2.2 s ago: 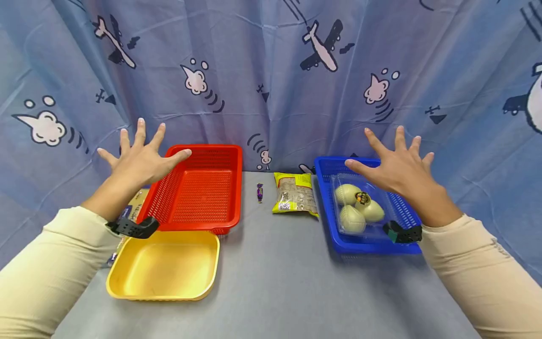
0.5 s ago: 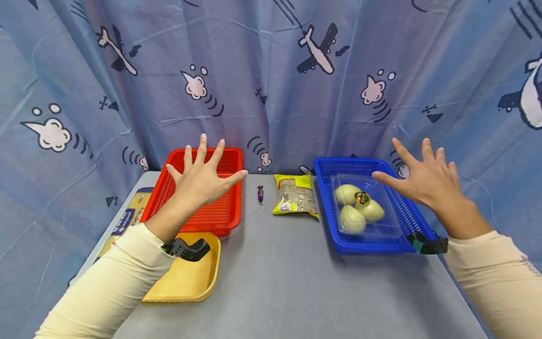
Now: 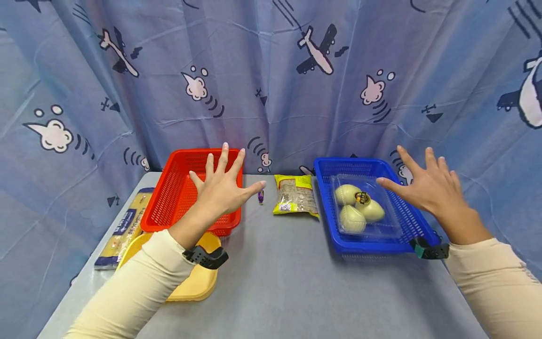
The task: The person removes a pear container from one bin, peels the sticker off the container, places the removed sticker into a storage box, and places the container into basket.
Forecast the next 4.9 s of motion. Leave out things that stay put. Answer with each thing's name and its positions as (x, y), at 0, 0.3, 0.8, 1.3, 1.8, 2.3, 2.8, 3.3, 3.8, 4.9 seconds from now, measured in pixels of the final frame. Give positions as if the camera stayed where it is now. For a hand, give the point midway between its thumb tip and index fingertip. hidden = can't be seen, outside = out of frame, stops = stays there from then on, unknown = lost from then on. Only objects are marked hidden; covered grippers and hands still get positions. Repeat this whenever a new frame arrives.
left hand: (263, 164) (274, 173) (290, 186) (305, 194) (319, 204) unknown

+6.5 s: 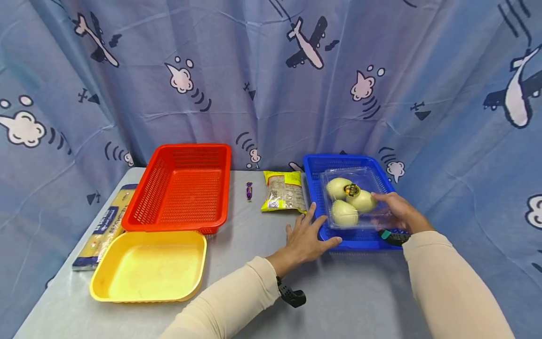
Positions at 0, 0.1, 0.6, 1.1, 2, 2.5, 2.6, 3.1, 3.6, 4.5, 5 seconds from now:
clear plastic pear container: (356, 198) (358, 196) (364, 191) (366, 188) (356, 183) (342, 186) (339, 186) (322, 188) (303, 194) (280, 209) (274, 219)
round yellow and black sticker: (351, 190) (354, 189) (361, 182) (364, 176) (353, 170) (339, 172) (335, 172) (320, 174) (301, 179) (282, 197) (274, 207)
right hand: (379, 197) (381, 195) (391, 188) (393, 186) (386, 179) (372, 181) (369, 182) (355, 184) (340, 194) (319, 214) (311, 224)

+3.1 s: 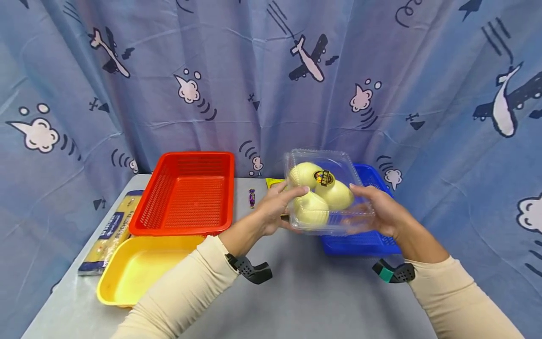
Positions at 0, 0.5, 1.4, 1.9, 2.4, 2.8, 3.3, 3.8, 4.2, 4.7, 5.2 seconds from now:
clear plastic pear container: (327, 191) (309, 197) (286, 212) (280, 222) (275, 229) (273, 232) (270, 236) stops
round yellow and black sticker: (324, 178) (306, 184) (287, 201) (279, 211) (275, 218) (272, 222) (269, 227) (267, 229) stops
left hand: (313, 182) (290, 188) (270, 205) (264, 216) (261, 224) (258, 228) (256, 232) (254, 238) (254, 242) stops
right hand: (357, 188) (343, 198) (323, 217) (315, 227) (310, 233) (305, 236) (302, 240) (300, 242) (298, 242) (298, 242) (297, 227)

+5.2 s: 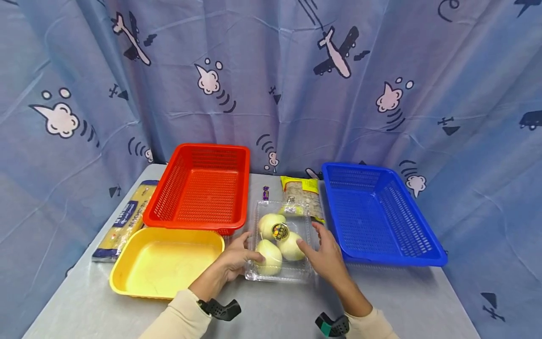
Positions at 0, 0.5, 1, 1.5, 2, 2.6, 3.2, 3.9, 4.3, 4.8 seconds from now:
right hand: (314, 230) (304, 216) (294, 215) (291, 220) (289, 223) (289, 225) (287, 224) (292, 225) stops

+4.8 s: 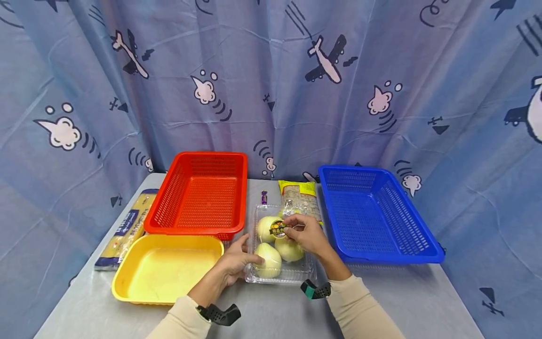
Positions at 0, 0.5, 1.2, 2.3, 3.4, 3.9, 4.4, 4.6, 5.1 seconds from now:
left hand: (265, 248) (264, 246) (256, 242) (227, 244) (207, 246) (195, 244) (183, 246) (178, 248) (165, 246)

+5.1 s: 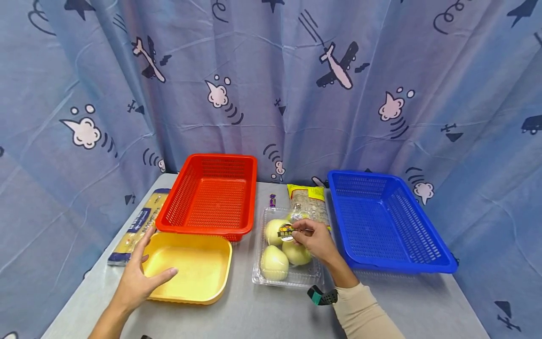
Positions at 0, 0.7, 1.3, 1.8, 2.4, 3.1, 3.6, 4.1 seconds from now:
round yellow and black sticker: (286, 232) (286, 232) (287, 232) (287, 231) (288, 230) (280, 231) (272, 231) (256, 231)
left hand: (176, 244) (163, 251) (160, 260) (159, 266) stops
right hand: (301, 231) (301, 231) (302, 232) (302, 230) (304, 230) (296, 230) (287, 228) (271, 228)

